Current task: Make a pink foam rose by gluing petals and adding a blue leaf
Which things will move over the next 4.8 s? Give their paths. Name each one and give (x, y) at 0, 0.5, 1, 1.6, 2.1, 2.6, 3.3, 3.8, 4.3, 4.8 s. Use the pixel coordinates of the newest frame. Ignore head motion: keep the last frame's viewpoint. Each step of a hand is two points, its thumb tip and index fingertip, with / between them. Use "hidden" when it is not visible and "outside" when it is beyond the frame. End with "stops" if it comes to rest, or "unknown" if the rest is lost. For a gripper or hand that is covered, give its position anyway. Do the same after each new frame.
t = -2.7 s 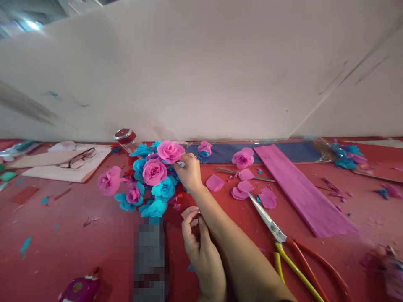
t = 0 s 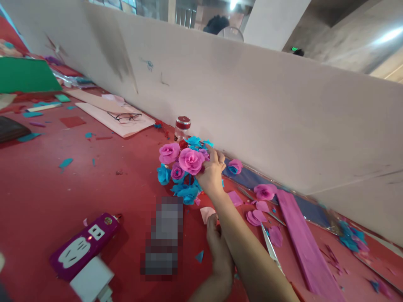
large pink foam rose: (191, 161) (186, 168) stops
red foam rose: hidden hidden hidden hidden hidden hidden (249, 238) (278, 279) outside outside
small blue foam flower with stem: hidden hidden hidden hidden hidden hidden (254, 232) (274, 268) stops
right hand: (196, 169)/(196, 171) (210, 166)/(202, 160) (257, 293)/(247, 279) outside/(240, 301) outside/(233, 300) outside outside/(253, 292) (276, 300)/(273, 282) outside outside

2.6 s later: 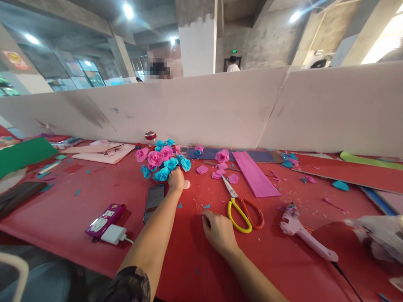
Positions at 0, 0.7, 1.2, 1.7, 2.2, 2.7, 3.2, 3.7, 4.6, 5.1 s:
red foam rose: hidden (198, 177) (209, 185) (216, 190) (216, 190) (216, 191) (218, 190) (214, 192) (214, 193) (218, 191)
left hand: (179, 171)/(180, 170) (190, 173)/(190, 171) (201, 182)/(200, 180) (202, 184)/(203, 190) (204, 185)/(203, 188) (206, 186)/(203, 188) (201, 184)/(202, 187) (206, 188)/(205, 191) (203, 191)/(204, 190) (199, 183)/(201, 192)
right hand: (207, 218)/(202, 218) (214, 208)/(208, 204) (211, 195)/(210, 189) (220, 194)/(214, 195) (222, 195)/(215, 194) (222, 196)/(215, 194) (222, 196)/(215, 198) (221, 196)/(214, 192) (221, 195)/(214, 192) (223, 197)/(217, 197)

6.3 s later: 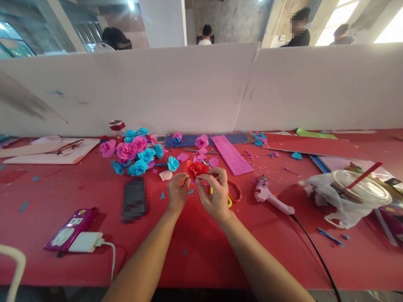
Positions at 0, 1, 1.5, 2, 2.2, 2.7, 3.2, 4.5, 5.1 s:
red foam rose: (196, 169) (191, 176) (192, 177) (193, 183) (193, 183) (188, 174) (178, 145) hidden (165, 158)
left hand: (189, 179)/(191, 180) (188, 179)/(192, 180) (189, 178)/(189, 185) (192, 180)/(195, 182) (191, 180)/(195, 180) (187, 176)/(189, 182) (173, 171)/(173, 163) (171, 169)/(175, 171) (195, 181)/(194, 188)
right hand: (200, 181)/(197, 178) (194, 188)/(194, 180) (198, 186)/(194, 179) (203, 178)/(202, 179) (203, 180)/(200, 179) (199, 181)/(196, 175) (173, 152)/(173, 151) unknown

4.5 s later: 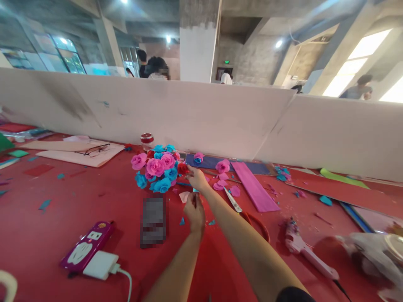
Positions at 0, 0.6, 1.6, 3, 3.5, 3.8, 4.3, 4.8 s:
scissors with yellow and red handles: (240, 211) (240, 211) (236, 212) (248, 222) (251, 223) (253, 221) (262, 225) (282, 247)
thin wooden stick: hidden hidden hidden hidden hidden (216, 168) (213, 171) (236, 213)
left hand: (197, 194)/(200, 196) (221, 212)/(218, 219) (218, 192)/(220, 190) (214, 188)/(216, 191) (216, 190)/(217, 191) (218, 169)/(218, 170) (216, 171)/(216, 170) (240, 212)/(233, 210)

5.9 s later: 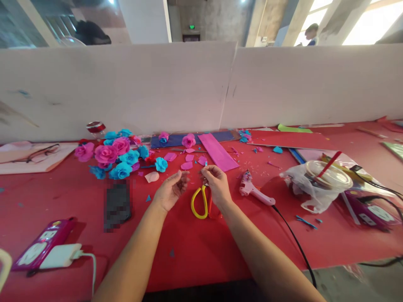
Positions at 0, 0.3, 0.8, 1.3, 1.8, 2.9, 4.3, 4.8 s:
pink foam petal: (203, 160) (203, 160) (203, 160) (203, 160) hidden (191, 177) (190, 181) (188, 179)
thin wooden stick: (185, 174) (185, 174) (174, 171) (164, 174) (162, 172) (177, 176) (171, 174) (169, 173)
left hand: (183, 174)/(186, 173) (185, 174)/(184, 173) (177, 171)/(177, 173) (174, 169)/(172, 177) (169, 169)/(172, 175) (183, 174)/(184, 175) (189, 180)/(185, 177) (188, 178)/(185, 176)
right hand: (202, 169)/(203, 170) (198, 171)/(198, 171) (184, 183)/(187, 191) (198, 176)/(196, 174) (198, 160)/(199, 161) (183, 177)/(187, 180) (214, 200)/(213, 191) (206, 202)/(209, 189)

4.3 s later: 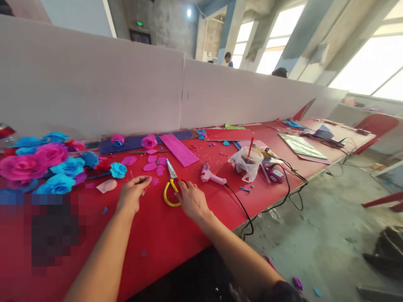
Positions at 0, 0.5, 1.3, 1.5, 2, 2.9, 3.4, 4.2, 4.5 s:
scissors with yellow and red handles: (174, 180) (173, 178) (179, 145) stops
pink hot glue gun: (211, 176) (211, 176) (207, 175) (206, 175) (205, 167) (179, 176) (176, 181) stops
pink foam petal: (155, 181) (152, 179) (152, 175) (151, 176) (153, 178) (155, 187) stops
thin wooden stick: (132, 176) (130, 176) (127, 177) (128, 176) (129, 180) (144, 186) hidden hidden hidden
left hand: (154, 178)/(149, 177) (152, 176)/(149, 177) (149, 174)/(146, 177) (151, 176)/(147, 177) (153, 178)/(149, 177) (152, 186)/(151, 189) stops
right hand: (180, 191)/(179, 183) (174, 196)/(175, 183) (182, 154)/(180, 153) (213, 179)/(210, 174) (204, 172)/(205, 170) (176, 180)/(180, 187) (173, 187)/(182, 190) stops

